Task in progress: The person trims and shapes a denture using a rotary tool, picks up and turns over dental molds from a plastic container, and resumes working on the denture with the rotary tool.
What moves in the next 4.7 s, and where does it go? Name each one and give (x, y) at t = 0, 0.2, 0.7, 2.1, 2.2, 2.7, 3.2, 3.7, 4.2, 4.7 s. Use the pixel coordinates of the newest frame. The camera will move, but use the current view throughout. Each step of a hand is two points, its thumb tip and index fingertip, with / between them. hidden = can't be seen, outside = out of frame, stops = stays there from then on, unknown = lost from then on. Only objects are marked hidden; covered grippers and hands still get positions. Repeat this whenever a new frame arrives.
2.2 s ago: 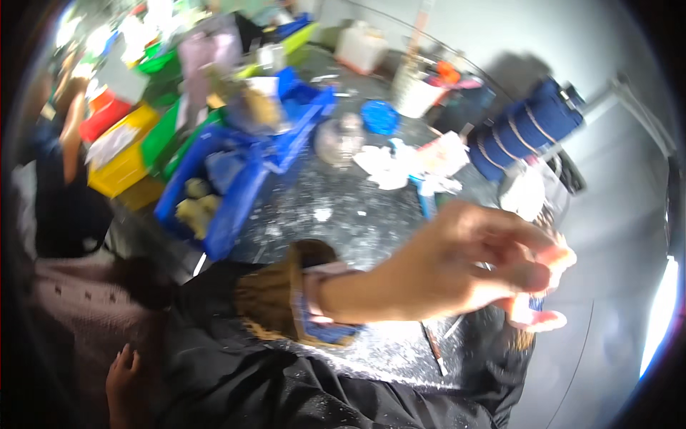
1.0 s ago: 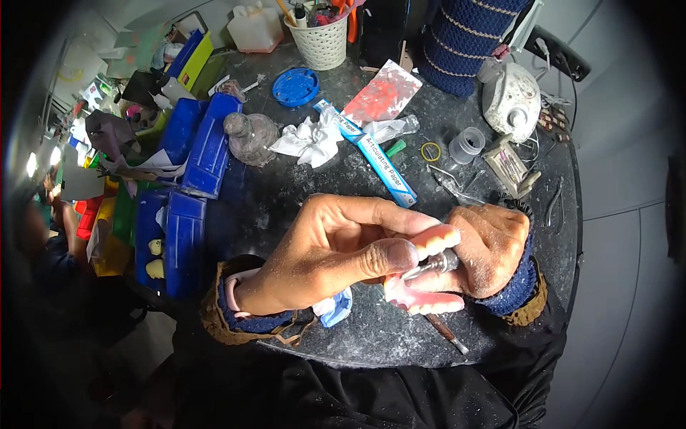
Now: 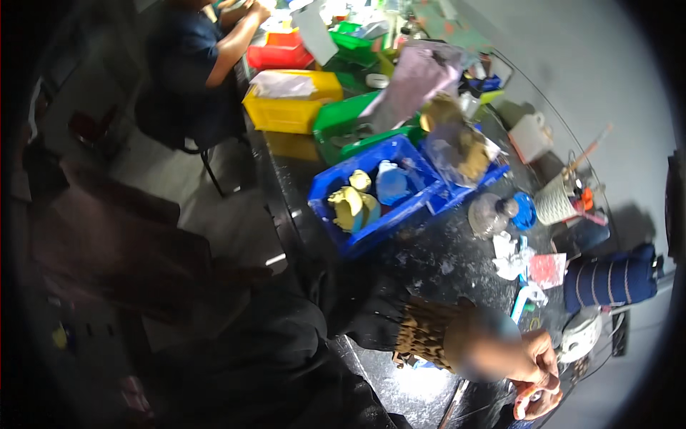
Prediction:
pink denture: (527, 397) (557, 380) hidden (521, 376) (520, 376) (517, 376) (494, 370) (486, 369) stops
rotary tool handpiece: (531, 387) (535, 390) (544, 398) (536, 401) (536, 400) (533, 400) (514, 390) (507, 385) stops
yellow dental mold with writing on its base: (345, 207) (345, 207) (345, 207) (312, 209) (320, 202) (354, 225) (402, 276) (410, 282) (407, 280) (340, 204)
left hand: (555, 381)/(550, 385) (571, 359)/(560, 367) (522, 361)/(520, 338) (306, 192)/(295, 169) (313, 187)/(308, 155) (370, 284)/(369, 177) (389, 307)/(431, 240) (390, 304)/(437, 240) (391, 302)/(425, 246) (354, 234)/(346, 171)
right hand: (531, 384)/(546, 376) (572, 369)/(582, 362) (531, 370)/(542, 367) (532, 375)/(538, 371) (532, 374)/(537, 370) (527, 375)/(532, 371) (508, 372)/(514, 370) (499, 371)/(505, 368) stops

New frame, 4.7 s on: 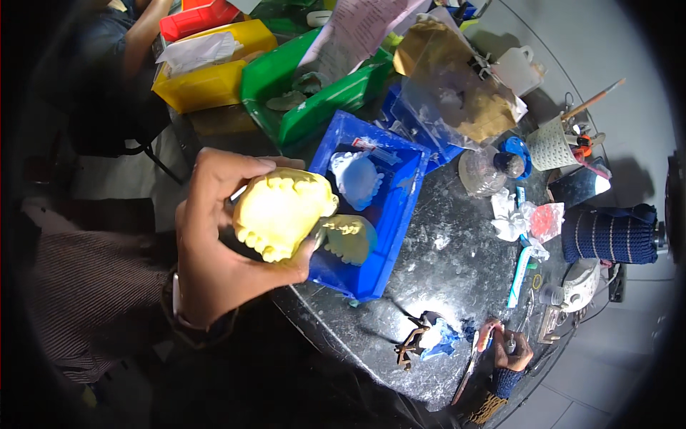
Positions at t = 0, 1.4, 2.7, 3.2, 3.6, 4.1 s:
yellow dental mold with writing on its base: (282, 212) (346, 269) hidden (341, 257) (348, 271) (358, 293)
yellow dental mold: (349, 238) hidden (351, 211) (350, 224) stops
left hand: (312, 247)/(276, 171) (338, 258)/(360, 226) (340, 247)/(375, 203) (329, 272)/(316, 249) (344, 280)/(331, 273) (350, 315)/(336, 296)

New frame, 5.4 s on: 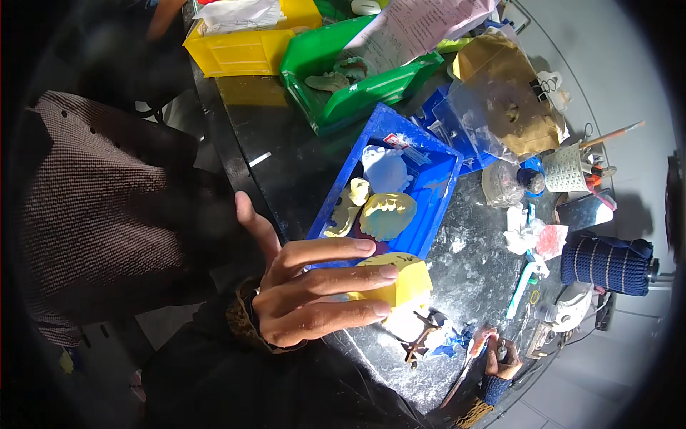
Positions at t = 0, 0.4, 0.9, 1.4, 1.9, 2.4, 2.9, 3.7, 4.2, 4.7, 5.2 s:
pink denture: (482, 339) (482, 339) (481, 339) (481, 338) (481, 340) (482, 338) (481, 337) (490, 356) (512, 389) (496, 385) (499, 386)
rotary tool handpiece: (502, 351) (501, 351) (501, 351) (502, 351) (501, 352) (501, 351) (501, 348) (502, 386) (513, 412) (511, 398) (510, 402)
yellow dental mold with writing on its base: (392, 283) (392, 278) (388, 272) (383, 264) (384, 264) (375, 255) (355, 249) stops
left hand: (379, 309)/(369, 301) (377, 299)/(368, 305) (380, 284)/(365, 264) (375, 258)/(359, 238) (376, 255)/(365, 231) (368, 257)/(360, 242) (357, 254)/(341, 261) (448, 393)/(465, 381) (502, 397)/(513, 383) (485, 381)/(503, 380) (484, 395)/(506, 387)
right hand: (493, 340)/(497, 338) (493, 340)/(497, 339) (491, 340)/(497, 339) (492, 340)/(498, 339) (493, 339)/(497, 340) (492, 339)/(499, 338) (492, 341)/(498, 337) (505, 351)/(513, 354) (514, 381)/(528, 381) (491, 394)/(507, 384) (497, 396)/(504, 388)

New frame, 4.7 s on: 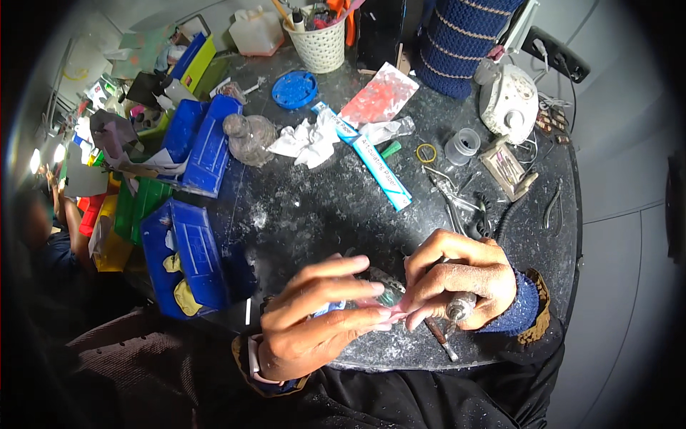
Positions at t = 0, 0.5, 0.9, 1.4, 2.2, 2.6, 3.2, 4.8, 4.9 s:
pink denture: (394, 312) (389, 314) (395, 304) (407, 281) (403, 231) (414, 219) (415, 216) (399, 259) (396, 273)
rotary tool handpiece: (460, 307) (459, 314) (473, 315) (471, 303) (449, 253) (461, 243) (461, 239) (467, 300) (463, 315)
yellow dental mold with writing on its base: (187, 297) (187, 297) (187, 297) (187, 297) (197, 304) (178, 326) (185, 324) (199, 290) (199, 291)
left hand: (374, 316)/(382, 304) (381, 335)/(375, 316) (365, 311)/(358, 285) (391, 309)/(388, 299) (204, 308)/(182, 295) (197, 328)/(163, 321) (203, 326)/(168, 322) (197, 287)/(190, 281) (198, 288)/(189, 282)
right hand: (413, 321)/(409, 302) (415, 322)/(414, 307) (416, 317)/(420, 296) (409, 308)/(418, 287) (401, 251)/(404, 240) (416, 232)/(418, 230) (425, 235)/(420, 230) (405, 268)/(412, 270) (402, 281)/(413, 282)

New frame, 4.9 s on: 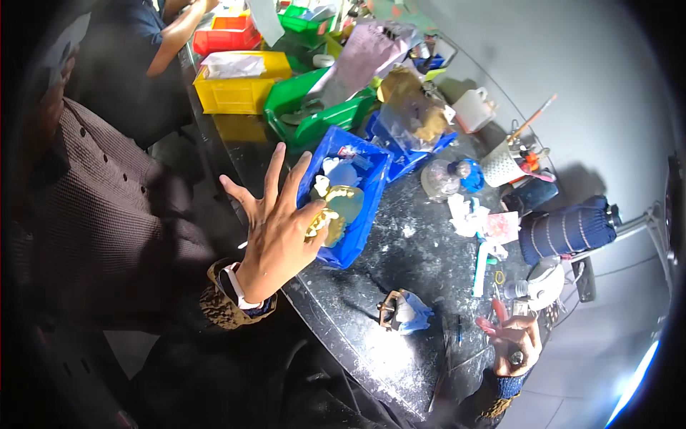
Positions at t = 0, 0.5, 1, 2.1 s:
pink denture: (492, 323) (449, 359) (416, 393) (469, 368)
rotary tool handpiece: (516, 357) (476, 396) (436, 423) (479, 393)
left hand: (319, 220)/(319, 208) (388, 379)/(403, 349) (384, 422)/(436, 350) (452, 370)/(506, 362)
right hand: (492, 329)/(499, 332) (445, 370)/(458, 368) (418, 404)/(423, 403) (458, 383)/(467, 376)

